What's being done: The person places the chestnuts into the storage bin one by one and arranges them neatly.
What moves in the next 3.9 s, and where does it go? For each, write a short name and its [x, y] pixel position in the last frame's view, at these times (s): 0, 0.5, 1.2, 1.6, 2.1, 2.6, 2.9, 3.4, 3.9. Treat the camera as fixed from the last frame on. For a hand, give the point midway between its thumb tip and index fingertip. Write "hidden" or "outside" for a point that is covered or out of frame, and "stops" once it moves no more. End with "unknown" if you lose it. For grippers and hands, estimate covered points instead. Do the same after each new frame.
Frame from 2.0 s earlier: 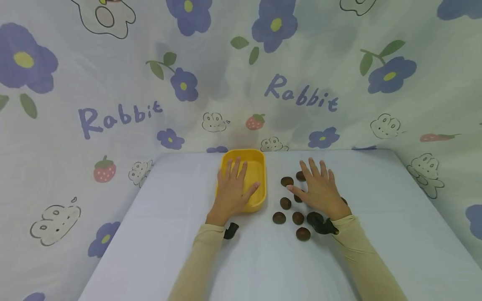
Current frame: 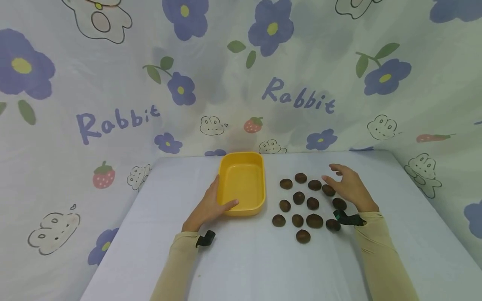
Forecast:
brown chestnut: [328, 190] [328, 190] [327, 190] [326, 189] [325, 181] [318, 174] [312, 174] [296, 173] [277, 174]
right hand: [319, 171] [323, 182] [324, 192] [323, 191] [321, 183] [315, 175] [309, 173] [294, 173] [274, 174]

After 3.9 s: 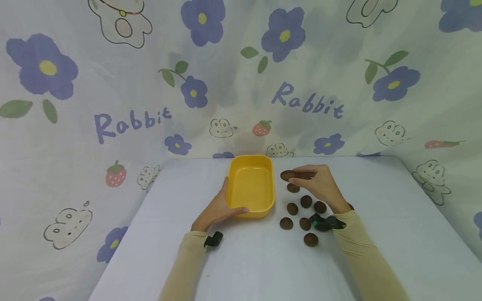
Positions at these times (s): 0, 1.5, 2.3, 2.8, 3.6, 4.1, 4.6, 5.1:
brown chestnut: [287, 176] [243, 191] [236, 199] [235, 204] stops
right hand: [283, 176] [238, 193] [230, 202] [230, 206] [229, 208] [228, 206] [252, 183] [300, 170]

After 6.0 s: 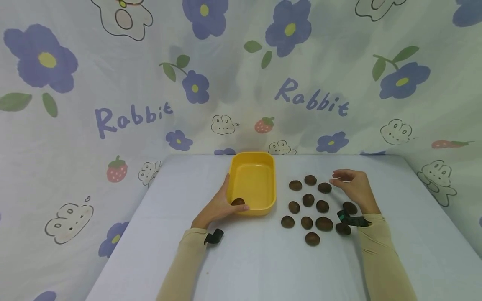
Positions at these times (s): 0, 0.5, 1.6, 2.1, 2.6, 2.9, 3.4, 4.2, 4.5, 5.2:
brown chestnut: [325, 187] [325, 187] [324, 187] [324, 187] [322, 181] [316, 178] [301, 177] [264, 178] [252, 180] [240, 189]
right hand: [326, 176] [324, 182] [319, 189] [319, 189] [316, 183] [312, 179] [297, 178] [260, 180] [247, 182] [233, 192]

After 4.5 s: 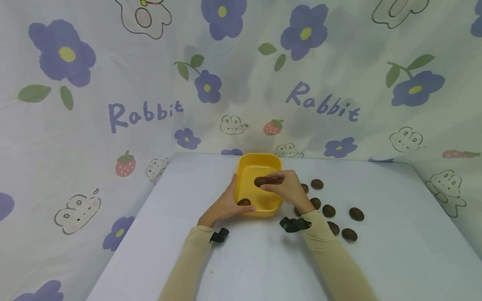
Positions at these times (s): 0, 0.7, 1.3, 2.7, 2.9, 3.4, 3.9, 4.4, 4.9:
brown chestnut: [261, 181] [248, 189] [248, 193] stops
right hand: [255, 183] [241, 192] [241, 194] [266, 175] [282, 172] [301, 177] [299, 185] [297, 188] [296, 189]

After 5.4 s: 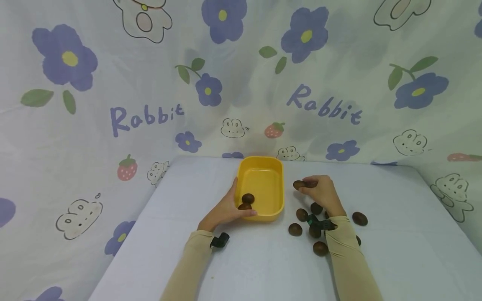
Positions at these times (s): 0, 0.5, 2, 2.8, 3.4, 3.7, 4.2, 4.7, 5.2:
brown chestnut: [299, 185] [290, 179] [262, 201] [261, 207] stops
right hand: [294, 185] [287, 180] [256, 204] [255, 210] [255, 212] [256, 212] [273, 184] [314, 173] [319, 183]

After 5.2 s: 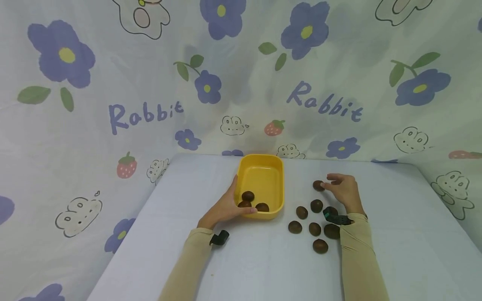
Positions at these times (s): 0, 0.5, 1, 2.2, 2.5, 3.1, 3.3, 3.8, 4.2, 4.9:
brown chestnut: [319, 186] [319, 185] [319, 186] [305, 175] [297, 174] [283, 178] [280, 179] [270, 185] [266, 189] [264, 195]
right hand: [319, 181] [315, 185] [314, 187] [301, 176] [294, 175] [278, 180] [275, 181] [265, 187] [260, 191] [258, 197]

